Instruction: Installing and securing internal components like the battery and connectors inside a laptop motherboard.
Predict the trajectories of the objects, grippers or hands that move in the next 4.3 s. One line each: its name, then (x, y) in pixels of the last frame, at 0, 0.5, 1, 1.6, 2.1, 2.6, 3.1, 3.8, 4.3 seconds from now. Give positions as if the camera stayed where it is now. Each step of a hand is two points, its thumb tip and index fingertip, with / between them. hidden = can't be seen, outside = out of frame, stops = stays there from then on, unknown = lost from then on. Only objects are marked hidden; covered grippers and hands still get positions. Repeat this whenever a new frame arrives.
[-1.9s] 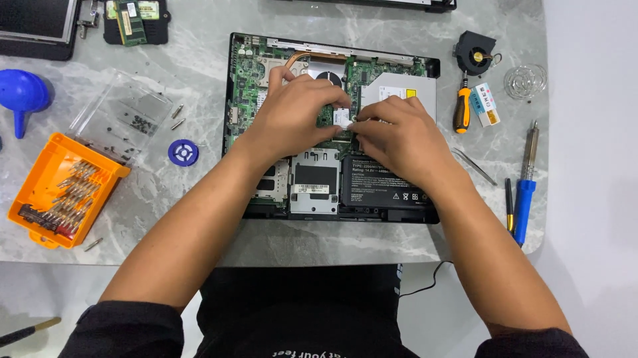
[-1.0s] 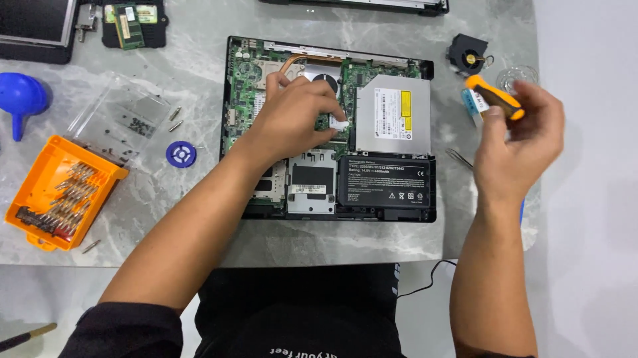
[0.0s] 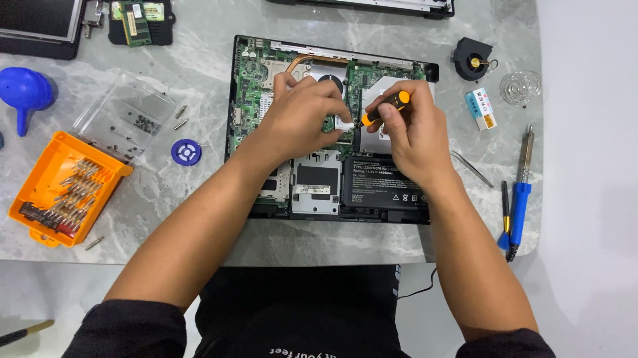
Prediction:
orange and black screwdriver: (384, 110) (376, 107) (381, 103) (377, 104) (389, 100) (412, 97) (419, 102) (365, 114) (360, 110)
small white-labelled circuit card: (343, 122) (343, 123) (344, 123) (345, 122) (345, 119) (347, 113) (343, 109) (344, 121) (342, 121)
left hand: (333, 133)/(343, 124) (337, 128)/(345, 125) (340, 134)/(345, 124) (339, 133)/(341, 129) (341, 130)/(351, 98) (346, 120)/(350, 99) (344, 110)/(345, 111) (338, 134)/(338, 128) (334, 131)/(337, 123)
right hand: (385, 102)/(387, 96) (369, 112)/(371, 76) (371, 114)/(387, 65) (369, 119)/(377, 70) (378, 106)/(402, 58) (403, 95)/(432, 60) (413, 103)/(435, 58) (350, 131)/(349, 110) (354, 132)/(352, 111)

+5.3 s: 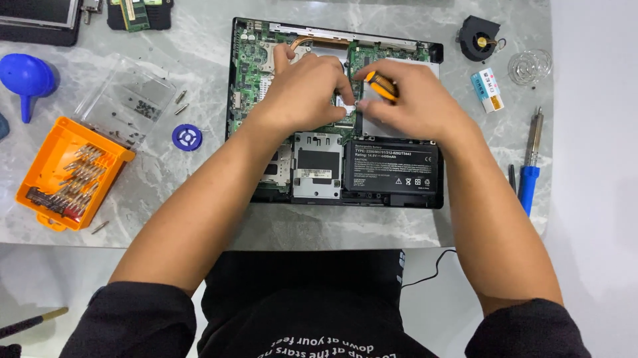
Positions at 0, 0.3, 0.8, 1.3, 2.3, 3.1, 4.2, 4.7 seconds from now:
orange and black screwdriver: (381, 87) (395, 81) (383, 88) (381, 86) (363, 94) stops
left hand: (344, 111)/(347, 111) (344, 111)/(347, 110) (346, 113)/(348, 109) (346, 114)/(349, 110) (347, 111)/(349, 109) (344, 112)/(348, 108) (345, 110)/(349, 108) (345, 114)/(359, 76)
right hand: (363, 106)/(358, 81) (386, 83)/(389, 55) (374, 89)/(387, 65) (371, 91)/(383, 65) (376, 84)/(365, 68) (377, 82)/(364, 74) (366, 88)/(380, 77) (367, 93)/(368, 72)

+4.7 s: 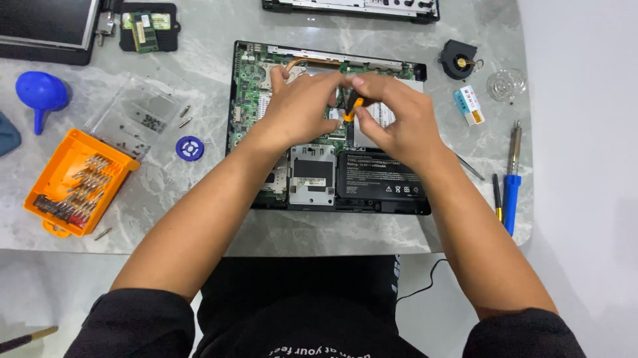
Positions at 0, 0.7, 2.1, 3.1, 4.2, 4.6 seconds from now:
orange and black screwdriver: (353, 105) (356, 106) (384, 92) (400, 136) (412, 143) (408, 141)
left hand: (337, 125)/(349, 91) (336, 125)/(348, 96) (45, 198)/(38, 186) (118, 133)/(107, 140) (102, 113)/(99, 131) (122, 117)/(117, 129)
right hand: (355, 104)/(356, 86) (357, 112)/(360, 89) (374, 104)/(405, 66) (387, 144)/(427, 123) (401, 148)/(443, 132) (394, 146)/(439, 127)

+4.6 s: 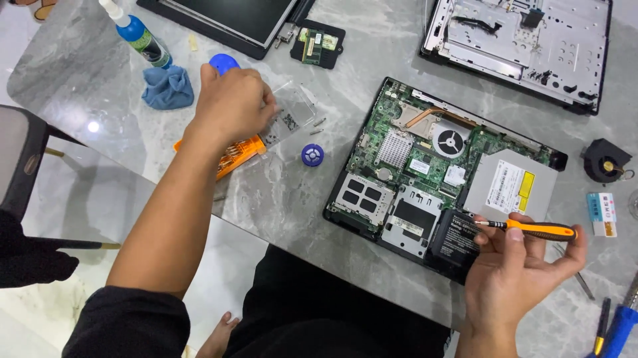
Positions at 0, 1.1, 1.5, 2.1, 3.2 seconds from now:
orange and black screwdriver: (531, 229) (343, 93) (342, 94) (396, 108) (461, 141)
left hand: (277, 113)/(268, 120) (311, 135)/(304, 115) (314, 136)/(305, 121) (335, 117)/(336, 99) (396, 132)/(399, 128)
right hand: (515, 228)/(574, 229) (339, 97)/(349, 85) (337, 101)/(348, 84) (400, 109)/(406, 102) (463, 143)/(479, 129)

